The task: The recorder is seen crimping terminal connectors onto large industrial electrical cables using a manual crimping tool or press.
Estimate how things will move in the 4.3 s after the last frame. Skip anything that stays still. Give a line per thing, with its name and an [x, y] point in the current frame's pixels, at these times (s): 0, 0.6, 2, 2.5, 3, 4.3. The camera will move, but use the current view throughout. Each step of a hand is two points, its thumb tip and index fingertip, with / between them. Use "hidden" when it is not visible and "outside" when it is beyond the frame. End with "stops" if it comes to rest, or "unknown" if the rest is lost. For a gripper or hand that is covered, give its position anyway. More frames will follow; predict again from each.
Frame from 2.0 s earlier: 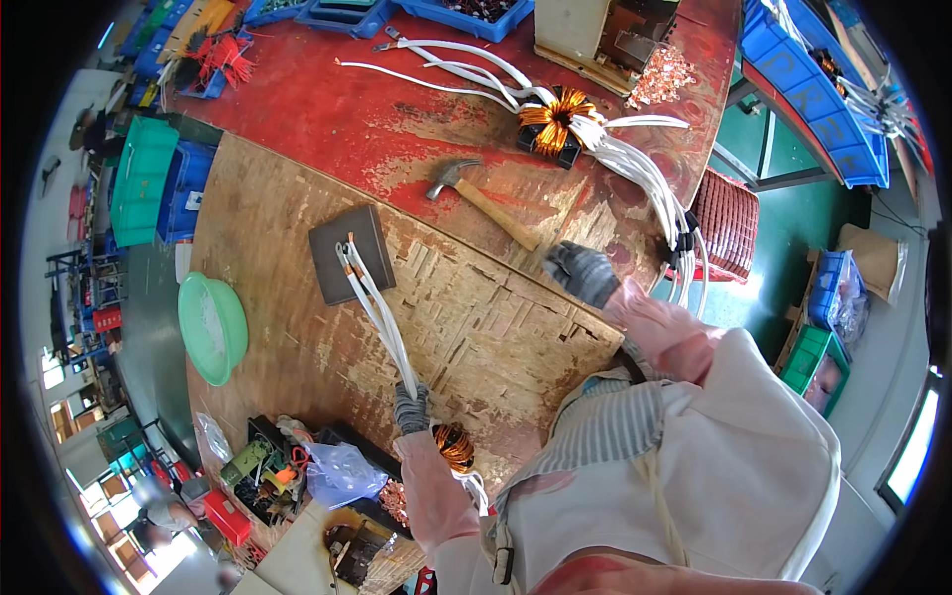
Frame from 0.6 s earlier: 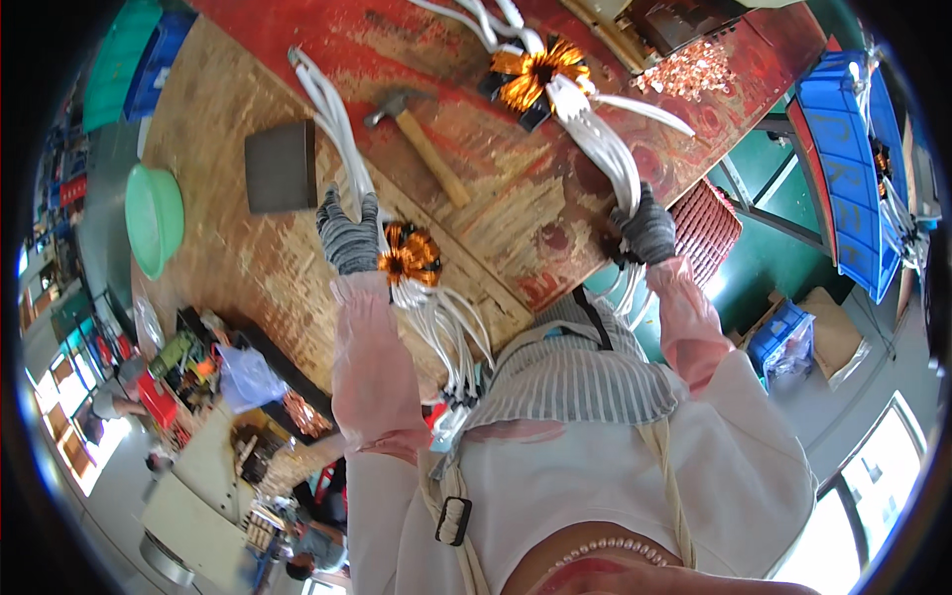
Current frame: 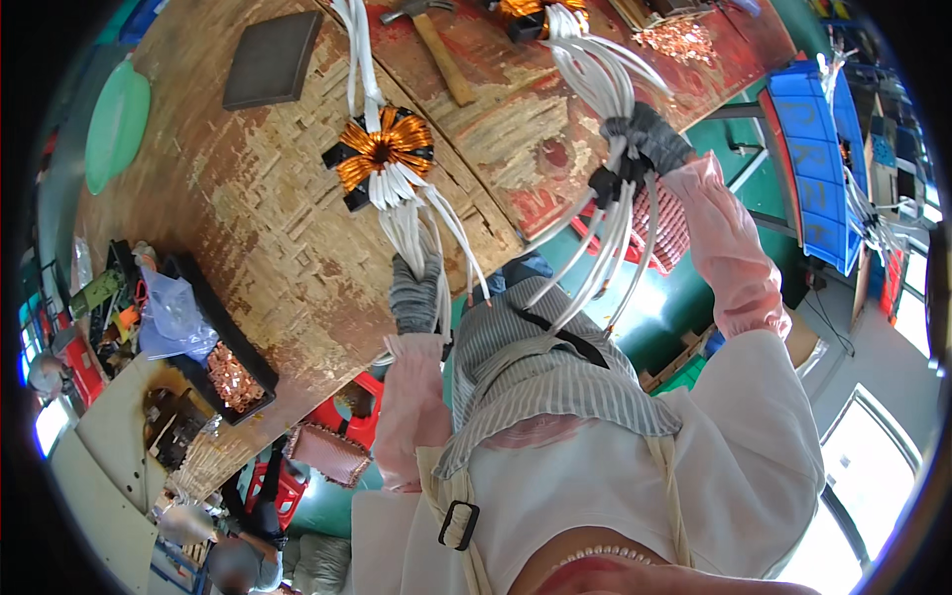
copper toroidal coil with white cables: [538, 12] [583, 11] [470, 162] [498, 70] [522, 60] [515, 115]
left hand: [434, 260]/[408, 248] [688, 256]/[640, 171] [526, 276]/[517, 271] [513, 202]/[504, 213] [501, 100]/[484, 102] [471, 167]/[437, 158]
right hand: [602, 129]/[612, 133] [606, 81]/[595, 88] outside outside outside outside

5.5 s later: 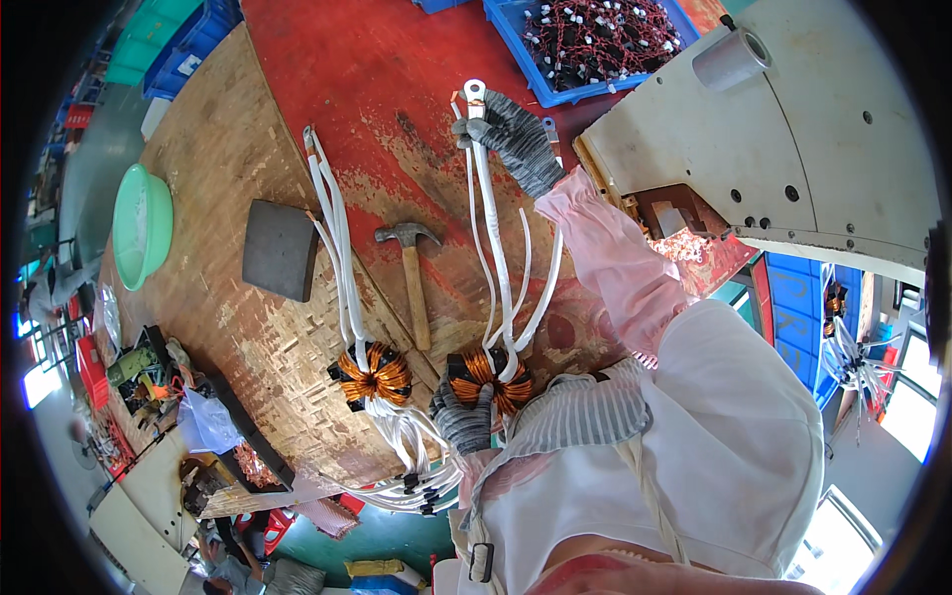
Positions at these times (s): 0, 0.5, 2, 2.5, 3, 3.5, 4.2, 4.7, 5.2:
copper toroidal coil with white cables: [491, 382] [490, 384] [488, 393] [501, 387] [503, 386] [484, 387] [515, 405] [501, 400] [495, 401]
red-handled pliers: hidden hidden hidden [749, 180] [749, 180] [737, 173] [661, 422] [604, 293] [512, 197]
left hand: [488, 391]/[443, 380] [486, 393]/[444, 381] [473, 397]/[436, 382] [417, 350]/[387, 327] [458, 165]/[446, 132] [397, 139]/[402, 117] [470, 173]/[471, 151] [466, 171]/[468, 152] [451, 177]/[440, 160]
right hand: [471, 123]/[466, 99] [458, 128]/[449, 109] [414, 142]/[405, 144] [394, 150]/[391, 143] [610, 265]/[610, 255] [730, 181]/[733, 172] [680, 424]/[659, 415] [602, 301]/[622, 280] [562, 206]/[571, 161]

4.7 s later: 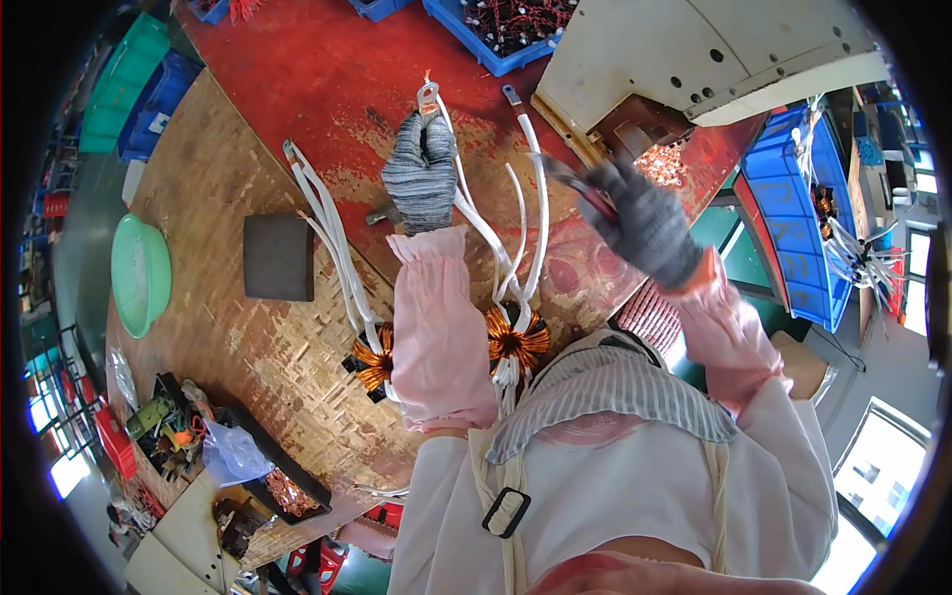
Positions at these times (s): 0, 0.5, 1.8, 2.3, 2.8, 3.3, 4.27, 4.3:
red-handled pliers: [580, 187] [473, 119] [464, 103] [457, 108] [458, 107] [451, 111] [431, 106] [430, 106]
left hand: [432, 129]/[431, 113] [420, 134]/[407, 123] [422, 119]/[409, 113] [418, 125]/[407, 118] [411, 129]/[401, 117] [413, 128]/[406, 121] [397, 120]/[387, 112] [397, 119]/[387, 112]
right hand: [585, 210]/[598, 187] [522, 129]/[518, 87] [517, 115]/[495, 66] [506, 130]/[484, 97] [502, 114]/[487, 71] [490, 114]/[494, 89] [452, 112]/[455, 87] [449, 112]/[454, 85]

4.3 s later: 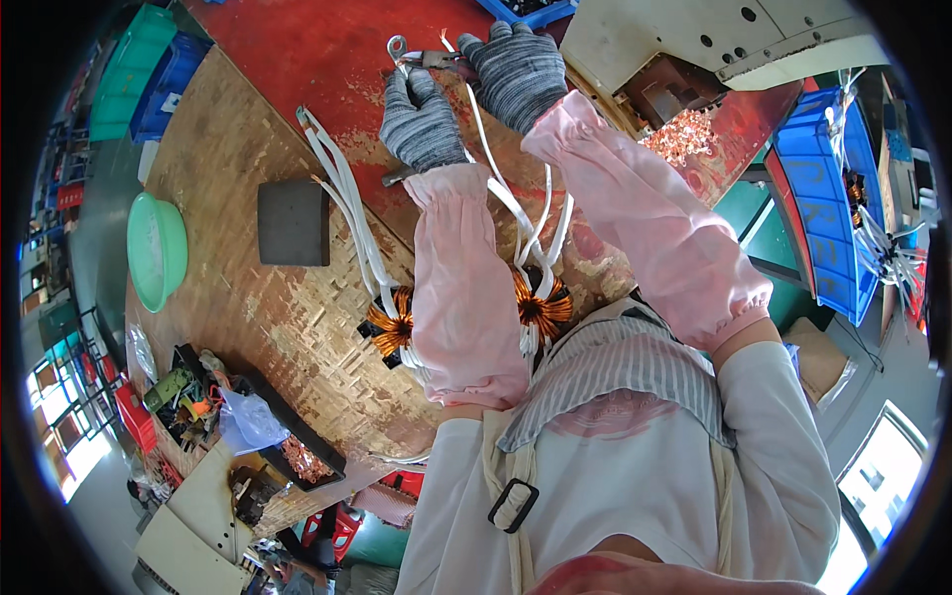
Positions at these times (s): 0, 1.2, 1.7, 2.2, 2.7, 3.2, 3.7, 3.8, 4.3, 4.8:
red-handled pliers: [446, 61] [459, 57] [459, 61] [473, 65] [489, 55] [461, 49] [452, 58] [465, 50] [448, 59] [457, 51]
left hand: [412, 77]/[402, 70] [419, 78]/[421, 71] [426, 80]/[422, 73] [420, 89]/[426, 79] [438, 85]/[425, 73] [424, 75]/[415, 72] [416, 86]/[414, 86] [426, 78]/[419, 77] [418, 80]/[411, 78] [426, 78]/[416, 77]
right hand: [467, 68]/[472, 42] [497, 51]/[492, 36] [482, 74]/[490, 59] [506, 73]/[525, 60] [531, 73]/[535, 56] [486, 64]/[492, 45] [474, 73]/[478, 53] [484, 64]/[490, 45] [473, 68]/[475, 49] [476, 64]/[479, 47]

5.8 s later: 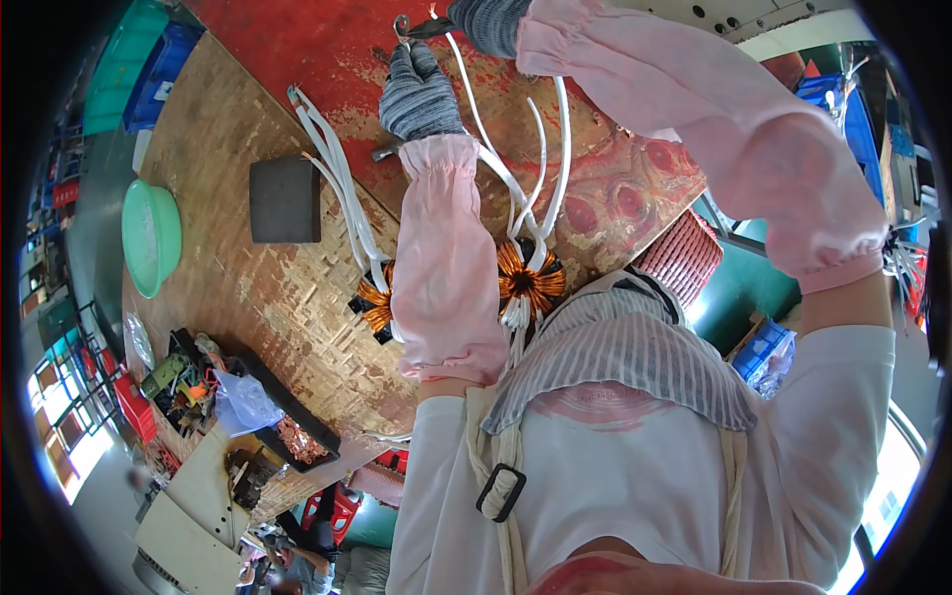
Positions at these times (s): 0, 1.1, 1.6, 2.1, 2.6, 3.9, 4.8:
red-handled pliers: [437, 27] [438, 23] [436, 25] [434, 27] [433, 22] [449, 13] [516, 58]
left hand: [415, 48]/[409, 51] [411, 45]/[421, 42] [414, 45]/[419, 43] [423, 34]/[417, 32] [423, 31]/[419, 22] [405, 41]/[390, 23] [373, 55]/[384, 46]
right hand: [465, 32]/[466, 19] [469, 8]/[474, 2] [462, 10]/[466, 4] [452, 17]/[462, 14] [447, 18]/[459, 10] outside [518, 73]/[523, 71]

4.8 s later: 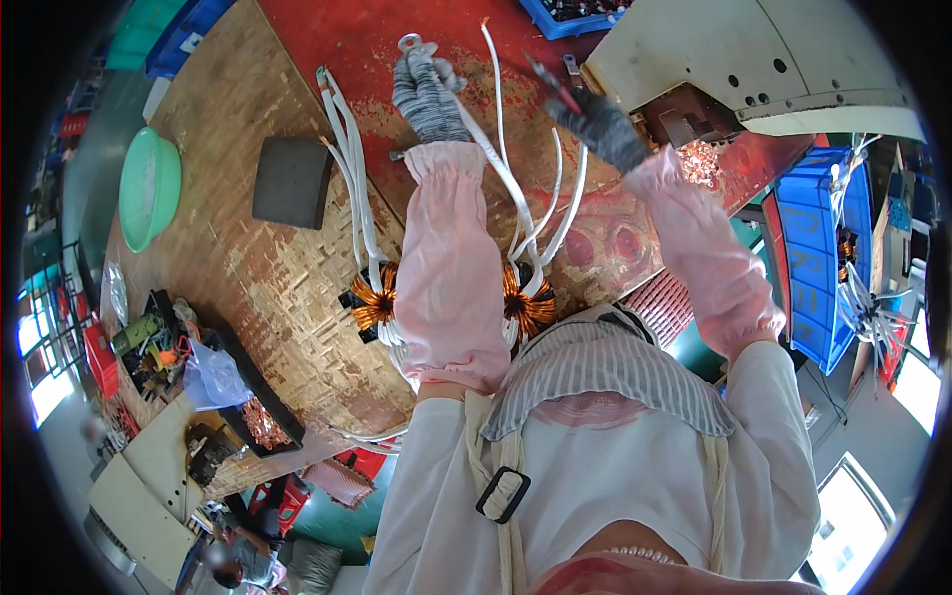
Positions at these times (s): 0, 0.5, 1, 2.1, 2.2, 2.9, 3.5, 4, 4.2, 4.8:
copper toroidal coil with white cables: [525, 302] [533, 293] [529, 293] [616, 290] [622, 306] [597, 359] [554, 332] stops
red-handled pliers: [555, 85] [623, 207] [633, 250] [677, 214] [693, 181] [662, 65] [551, 22] [549, 20] stops
left hand: [420, 51]/[432, 44] [436, 30]/[453, 39] [508, 177]/[499, 156] [582, 44]/[581, 19] [600, 54]/[598, 25] [604, 62]/[605, 42] [513, 31]/[509, 20] stops
right hand: [554, 100]/[557, 99] [611, 218]/[617, 212] [620, 263]/[624, 248] [670, 224]/[678, 198] [694, 194]/[710, 161] [689, 97]/[713, 66] [587, 50]/[597, 41] [595, 48]/[604, 8] [596, 44]/outside [581, 13]/outside

